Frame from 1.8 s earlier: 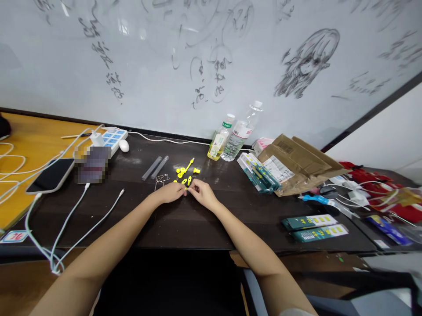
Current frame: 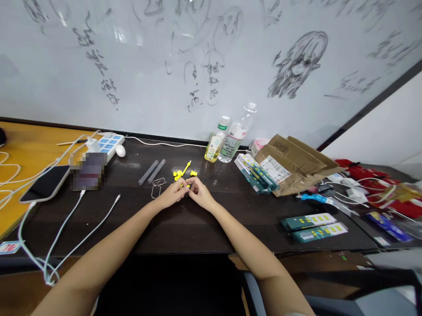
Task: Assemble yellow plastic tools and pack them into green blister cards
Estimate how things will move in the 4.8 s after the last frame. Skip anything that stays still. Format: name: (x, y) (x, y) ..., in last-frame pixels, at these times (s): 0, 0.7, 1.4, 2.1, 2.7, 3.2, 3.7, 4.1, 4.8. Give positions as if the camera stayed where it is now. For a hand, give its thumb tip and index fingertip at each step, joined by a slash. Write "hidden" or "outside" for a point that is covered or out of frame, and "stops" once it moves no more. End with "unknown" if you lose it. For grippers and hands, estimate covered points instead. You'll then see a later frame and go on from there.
yellow plastic plunger rod: (183, 183) (180, 195) (183, 178) (181, 189) (179, 198) (177, 185) (172, 192) (176, 197) hidden
thin rubber band: hidden hidden (173, 168) (183, 171) (190, 183) hidden hidden hidden hidden
left hand: (189, 187)/(186, 189) (186, 181)/(185, 184) (182, 177)/(183, 176) (184, 179)/(187, 183) (189, 190)/(187, 195) (191, 186)/(191, 189) (176, 172)/(176, 173) (188, 182)/(188, 184) (186, 183)/(185, 184)
right hand: (188, 191)/(186, 184) (183, 194)/(187, 195) (191, 182)/(189, 184) (181, 197)/(178, 198) (194, 179)/(194, 181) (189, 183)/(194, 187) (193, 181)/(193, 183) (188, 190)/(187, 187) (191, 182)/(191, 183)

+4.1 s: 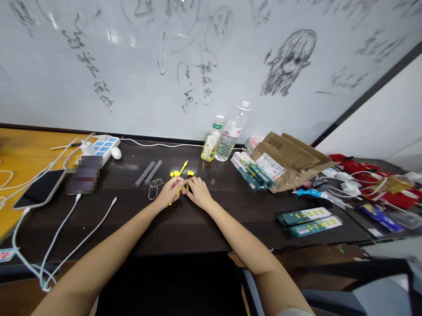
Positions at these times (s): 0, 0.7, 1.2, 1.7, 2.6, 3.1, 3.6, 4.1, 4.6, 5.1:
right hand: (185, 190)/(185, 187) (187, 182)/(188, 183) (187, 184)/(191, 185) (188, 183)/(191, 185) (188, 184)/(191, 185) (190, 182)/(194, 183) (188, 184)/(192, 185) (187, 183)/(187, 185) (192, 178)/(195, 180) (189, 183)/(190, 185)

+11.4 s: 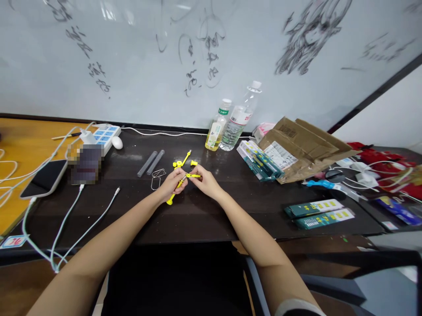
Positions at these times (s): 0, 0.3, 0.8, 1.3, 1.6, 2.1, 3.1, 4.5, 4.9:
yellow plastic plunger rod: (175, 191) (174, 190) (174, 190) (173, 188) (172, 188) (174, 187) (194, 185) (169, 174) (166, 168)
small yellow plastic clip: (193, 176) (190, 174) (191, 172) (185, 177) (185, 176) (186, 172) (206, 165) (169, 165) (166, 158)
clear plastic tube: (156, 162) (156, 162) (156, 162) (156, 162) (156, 162) (156, 162) (156, 162) (157, 159) (174, 154)
thin rubber band: (187, 175) (184, 173) (184, 174) hidden hidden hidden (200, 170) hidden hidden
left hand: (188, 172)/(184, 176) (187, 171)/(185, 175) (186, 171)/(185, 177) (185, 170)/(181, 174) (184, 169)/(180, 173) (184, 168)/(184, 171) (195, 183)/(196, 181) (174, 171)/(173, 180) (169, 167)/(172, 175)
right hand: (190, 177)/(192, 177) (192, 176)/(192, 179) (200, 166)/(199, 169) (215, 159)/(194, 162) (213, 159)/(196, 160) (189, 173)/(191, 179) (210, 157)/(209, 165) (149, 165)/(152, 161) (154, 159)/(160, 152)

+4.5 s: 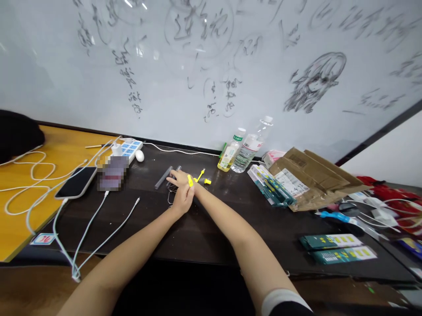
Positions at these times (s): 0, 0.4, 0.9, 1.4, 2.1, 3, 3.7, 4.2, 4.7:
yellow plastic plunger rod: (189, 189) (187, 183) (194, 205) (194, 207) (193, 204) (197, 200) (217, 187) stops
small yellow plastic clip: (190, 180) (188, 173) (207, 184) (211, 188) (209, 187) (217, 188) (242, 173) (238, 167) (240, 167)
clear plastic tube: (175, 173) (193, 170) (223, 166) (226, 171) (218, 180) (220, 186) (230, 180) stops
thin rubber band: hidden hidden hidden hidden (203, 194) (208, 193) (232, 178) (229, 174) (230, 174)
left hand: (194, 186)/(192, 195) (191, 182)/(191, 190) (207, 191)/(206, 202) (210, 195)/(207, 206) (200, 184)/(203, 187) (192, 180)/(196, 187) (208, 190)/(202, 201) (211, 195)/(210, 201) (211, 195)/(207, 202)
right hand: (168, 178)/(170, 175) (172, 173)/(178, 167) (219, 171)/(219, 166) (218, 182)/(218, 174) (205, 193)/(203, 185) (202, 199)/(201, 195) (217, 187)/(218, 185) stops

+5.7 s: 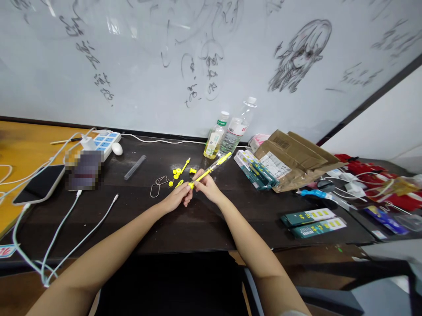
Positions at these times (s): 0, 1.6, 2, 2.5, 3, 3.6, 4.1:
yellow plastic plunger rod: (200, 177) (187, 182) (178, 174) (168, 167) (180, 176) stops
small yellow plastic clip: (224, 158) (206, 168) (200, 160) (180, 144) (198, 163) (199, 169) (198, 172)
clear plastic tube: (211, 169) (194, 176) (185, 169) (172, 157) (185, 171) (184, 175) (184, 175)
thin rubber band: (214, 166) (198, 174) (190, 166) (175, 154) (190, 169) (189, 173) (189, 174)
left hand: (192, 186)/(190, 194) (189, 182)/(184, 187) (177, 169)/(179, 173) (167, 163)/(172, 168) (180, 172)/(181, 179) (181, 175)/(179, 181) (180, 175)/(178, 180)
right hand: (192, 182)/(195, 179) (180, 190)/(184, 188) (187, 190)/(188, 185) (192, 186)/(190, 185) (193, 180)/(193, 176) (207, 168)/(210, 167) (206, 168)/(205, 168)

